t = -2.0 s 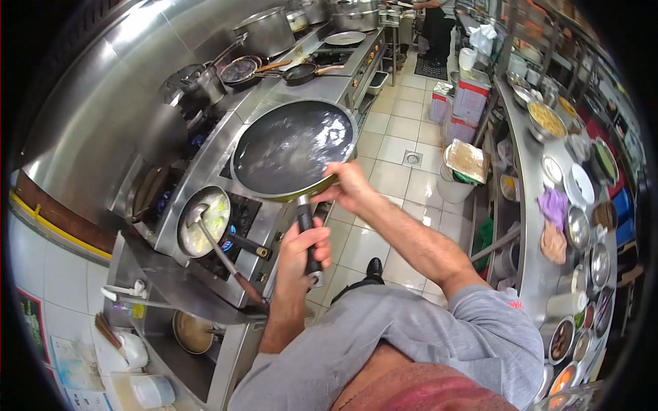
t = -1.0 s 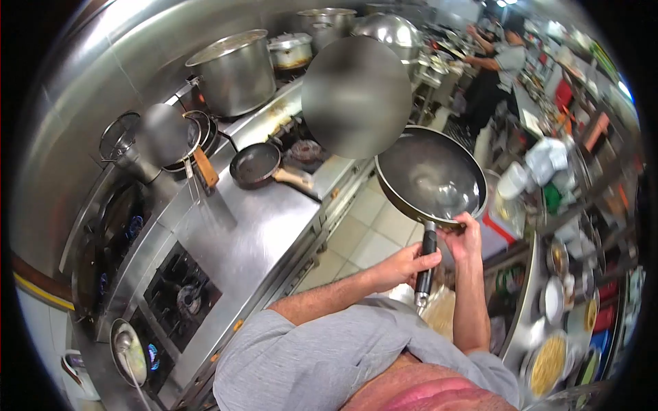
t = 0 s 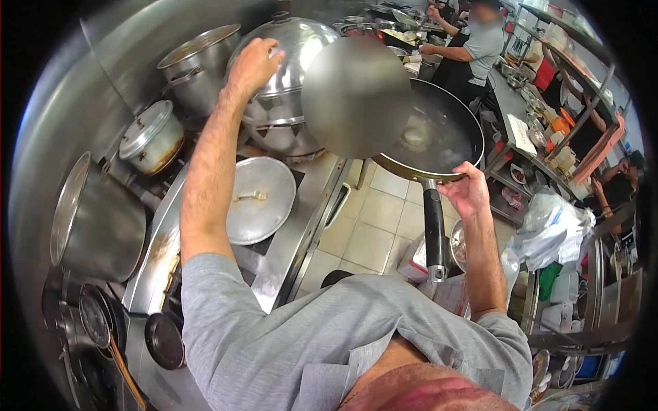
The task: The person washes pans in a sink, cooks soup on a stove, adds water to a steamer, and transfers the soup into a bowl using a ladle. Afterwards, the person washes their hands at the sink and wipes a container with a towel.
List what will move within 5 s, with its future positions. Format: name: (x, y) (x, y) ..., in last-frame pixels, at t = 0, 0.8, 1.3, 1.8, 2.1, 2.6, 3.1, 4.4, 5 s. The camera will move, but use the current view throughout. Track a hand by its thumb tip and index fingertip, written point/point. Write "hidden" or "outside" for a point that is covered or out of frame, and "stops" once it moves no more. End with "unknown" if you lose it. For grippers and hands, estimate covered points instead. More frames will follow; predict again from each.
black frying pan with olive-green outside: (427, 129) (402, 51) (362, 37) (351, 41) (350, 42) (343, 30) (369, 30) (464, 170) (442, 157)
domed steel steamer lid: (286, 55) (284, 48) (267, 45) (273, 46) (269, 47) (275, 50) (281, 53) (298, 66) (298, 66)
left hand: (282, 53)/(275, 44) (258, 1)/outside outside/(221, 0) outside (218, 1)/(213, 2) unknown
right hand: (458, 167)/(459, 171) (438, 66)/(438, 68) (399, 38)/(399, 41) (386, 22)/(387, 21) (377, 10)/(373, 13) outside (407, 17)/(405, 3) (496, 184)/(503, 176) (475, 172)/(480, 163)

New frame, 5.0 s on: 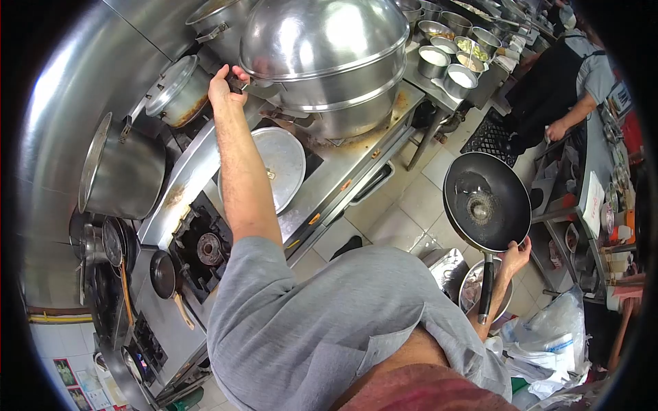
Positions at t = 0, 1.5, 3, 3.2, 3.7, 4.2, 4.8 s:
black frying pan with olive-green outside: (486, 202) (459, 197) outside outside outside outside outside
left hand: (228, 66)/(233, 68) (227, 67)/(230, 68) outside outside outside outside outside
right hand: (513, 242)/(526, 234) (497, 231)/(509, 216) (151, 405)/(143, 399) outside outside outside (129, 402)/(128, 401)

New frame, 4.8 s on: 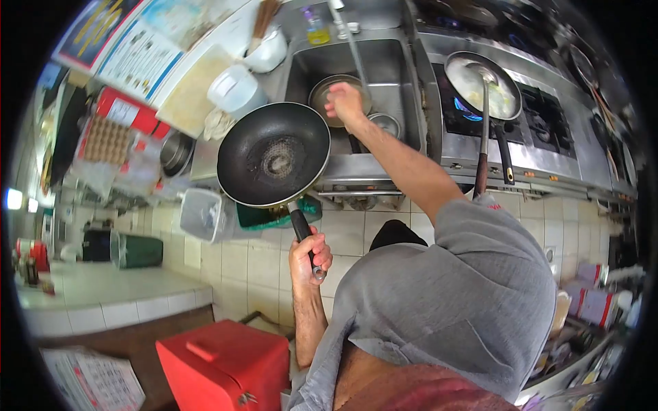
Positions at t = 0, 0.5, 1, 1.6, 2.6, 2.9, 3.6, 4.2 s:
black frying pan with olive-green outside: (273, 155) (327, 94) (337, 88) (338, 92) (344, 91) stops
long steel ladle with wooden handle: (485, 128) (485, 128) (485, 128) (485, 120) (491, 128) (503, 138) (522, 157) (508, 126)
left hand: (318, 235)/(314, 232) (324, 144)/(323, 146) (334, 125)/(329, 127) (357, 132)/(355, 139) (415, 124)/(402, 96) (476, 116)/(473, 78) (512, 117)/(519, 86) (278, 101)/outside
right hand: (328, 95)/(330, 91) (348, 38)/(347, 37) (367, 81)/(365, 71) (474, 166)/(488, 143) (490, 167)/(498, 152) (499, 187)/(512, 169) (526, 224)/(528, 203) (501, 157)/(512, 146)

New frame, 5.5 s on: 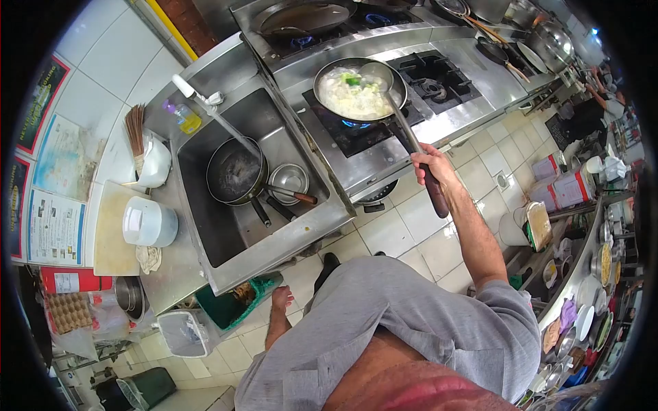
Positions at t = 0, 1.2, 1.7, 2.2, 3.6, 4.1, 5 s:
long steel ladle with wooden handle: (407, 132) (402, 129) (391, 123) (385, 125) (382, 130) stops
left hand: (288, 285)/(288, 287) (305, 275)/(304, 275) (308, 277)/(306, 278) (308, 281)/(306, 282) (307, 284)/(304, 285) (307, 279)/(303, 280) (310, 278)/(306, 279)
right hand: (414, 156)/(414, 144) (415, 175)/(419, 150) (401, 159)/(401, 134) (402, 168)/(399, 142) (389, 195)/(386, 181) (391, 206)/(389, 193) (401, 206)/(399, 193)

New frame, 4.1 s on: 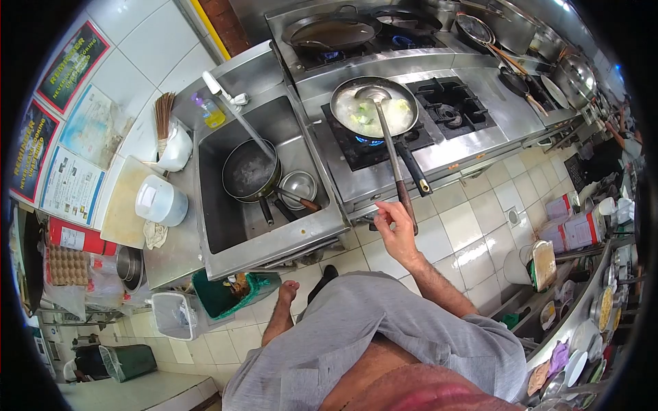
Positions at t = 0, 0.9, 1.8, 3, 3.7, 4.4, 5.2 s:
left hand: (299, 283)/(296, 283) (302, 282)/(299, 282) (301, 282)/(298, 282) (301, 284)/(301, 285) (322, 259)/(320, 256) (358, 253)/(359, 250) (399, 274)/(398, 269)
right hand: (379, 218)/(378, 205) (389, 219)/(387, 206) (382, 219)/(380, 206) (383, 227)/(380, 217) (427, 253)/(426, 242) (440, 304)/(447, 293) (486, 370)/(493, 364)

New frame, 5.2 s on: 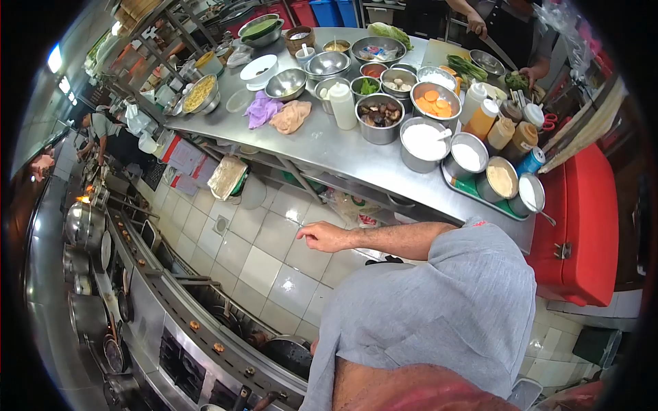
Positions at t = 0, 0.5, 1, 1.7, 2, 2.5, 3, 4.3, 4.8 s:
peach cloth: (291, 116) (291, 116) (291, 116) (322, 132) (322, 129) (322, 129) hidden hidden hidden
steel bowl of yellow noodles: (200, 96) (200, 96) (200, 96) (200, 96) (200, 96) (200, 96) (198, 94) (196, 82) (196, 82)
left hand: (323, 331)/(320, 333) (299, 320)/(298, 323) (253, 300)/(253, 302) (256, 284)/(257, 287) (272, 296)/(273, 299) (257, 304)/(258, 307) (238, 272)/(240, 276) (254, 286)/(258, 291) (349, 337)/(356, 338)
right hand: (311, 241)/(301, 237) (280, 159)/(274, 151) (276, 126)/(276, 117) (303, 141)/(303, 127) (255, 143)/(263, 133) (189, 127)/(197, 136) (196, 102)/(209, 100) (171, 187)/(172, 187) (209, 319)/(212, 321)

